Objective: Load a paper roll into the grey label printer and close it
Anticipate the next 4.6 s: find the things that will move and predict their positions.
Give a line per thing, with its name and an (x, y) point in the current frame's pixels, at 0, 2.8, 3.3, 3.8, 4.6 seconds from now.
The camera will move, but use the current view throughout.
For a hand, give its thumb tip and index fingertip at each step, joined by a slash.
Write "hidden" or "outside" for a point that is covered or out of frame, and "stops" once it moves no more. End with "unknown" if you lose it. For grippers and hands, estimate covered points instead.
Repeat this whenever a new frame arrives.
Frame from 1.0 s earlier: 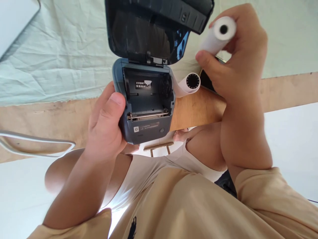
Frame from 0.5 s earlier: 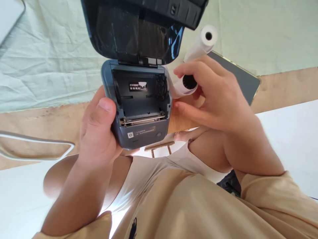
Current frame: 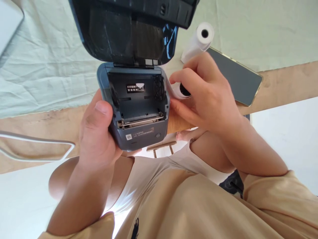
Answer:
white paper roll with wide black ribbed core: (181, 90) (137, 107) (142, 107) (138, 104) (138, 103)
left hand: (94, 87)/(134, 82) (101, 119)/(115, 79) (138, 129)/(118, 76) (128, 114)/(120, 82) (127, 112)/(117, 82)
right hand: (174, 94)/(170, 89) (147, 102)/(135, 111) (166, 93)/(161, 82) (165, 101)/(158, 100) (152, 121)/(158, 96)

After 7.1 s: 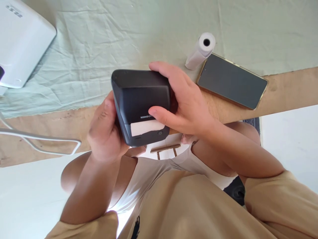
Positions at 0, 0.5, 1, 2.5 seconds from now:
white paper roll with wide black ribbed core: hidden hidden (153, 108) (178, 81)
right hand: (147, 107)/(143, 71) (150, 119)/(150, 68) (165, 91)/(164, 97) (223, 55)/(212, 37)

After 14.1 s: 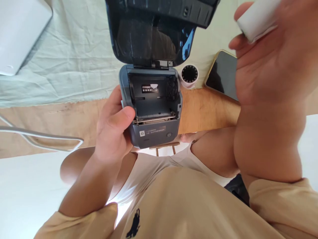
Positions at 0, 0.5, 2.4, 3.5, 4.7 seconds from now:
grey label printer: (152, 101) (150, 102) (151, 105) (162, 113) (158, 109)
white paper roll with narrow core: hidden hidden (151, 123) (140, 84) (142, 94)
left hand: (131, 103)/(147, 92) (139, 105)/(146, 94) (151, 116)/(144, 91) (163, 125)/(156, 86) (161, 127)/(148, 80)

